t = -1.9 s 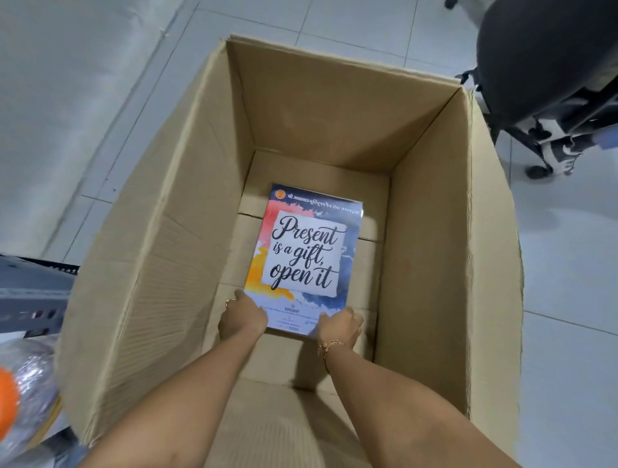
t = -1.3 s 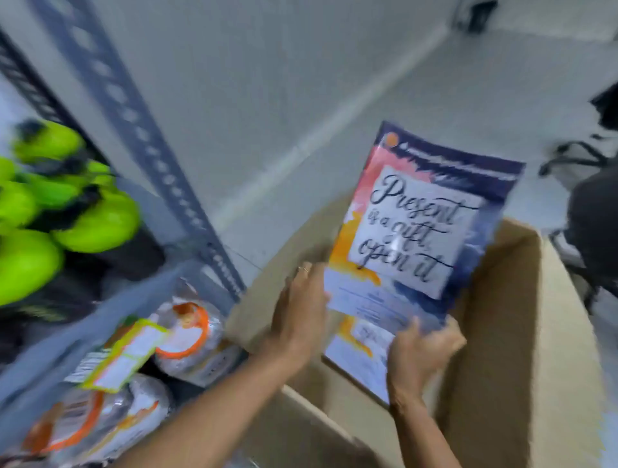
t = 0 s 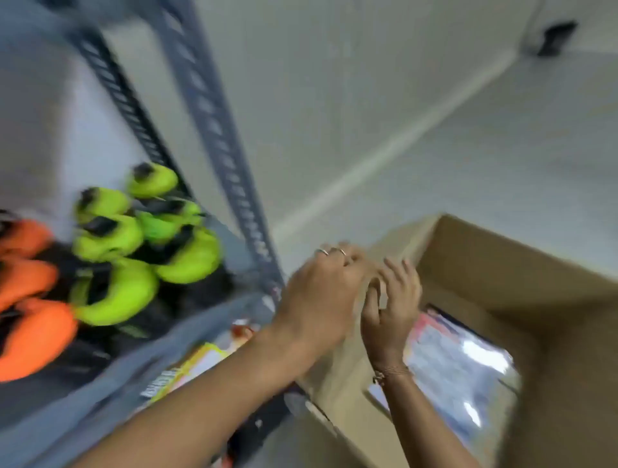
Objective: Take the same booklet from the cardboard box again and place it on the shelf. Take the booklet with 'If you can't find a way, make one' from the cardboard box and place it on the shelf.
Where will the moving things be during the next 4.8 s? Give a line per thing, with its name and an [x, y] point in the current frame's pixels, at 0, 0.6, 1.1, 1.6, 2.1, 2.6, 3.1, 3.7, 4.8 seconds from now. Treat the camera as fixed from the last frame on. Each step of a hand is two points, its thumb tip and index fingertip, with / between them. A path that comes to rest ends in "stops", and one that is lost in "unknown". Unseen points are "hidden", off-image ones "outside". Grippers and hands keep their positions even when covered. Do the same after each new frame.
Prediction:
'Present is a gift, open it' booklet: [450, 376] [437, 375] [464, 305] hidden hidden hidden hidden hidden hidden
'If you can't find a way, make one' booklet: hidden hidden [414, 396] [414, 396] [414, 396] [414, 396] [446, 371] [487, 208] hidden
left hand: [347, 281]/[369, 271] [389, 393]/[379, 379] [381, 336]/[386, 323] unknown
right hand: [374, 281]/[372, 265] [443, 432]/[468, 449] [466, 372]/[489, 378] unknown

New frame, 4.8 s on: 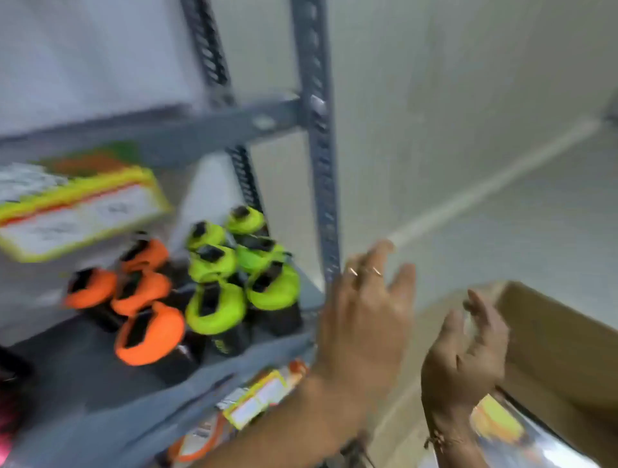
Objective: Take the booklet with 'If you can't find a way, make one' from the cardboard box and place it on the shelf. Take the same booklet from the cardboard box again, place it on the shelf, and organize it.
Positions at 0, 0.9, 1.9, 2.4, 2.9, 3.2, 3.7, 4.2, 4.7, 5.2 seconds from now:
'If you can't find a way, make one' booklet: [517, 444] outside hidden outside outside outside outside outside outside outside
left hand: [372, 298]/[390, 286] [442, 452]/[439, 444] outside outside outside outside outside outside outside outside
right hand: [456, 307]/[465, 290] outside outside [66, 62]/[140, 106] [102, 95]/[123, 76] [115, 87]/[124, 70] [134, 94]/[145, 68] [131, 93]/[143, 67] [68, 110]/[68, 74] [59, 102]/[56, 77]

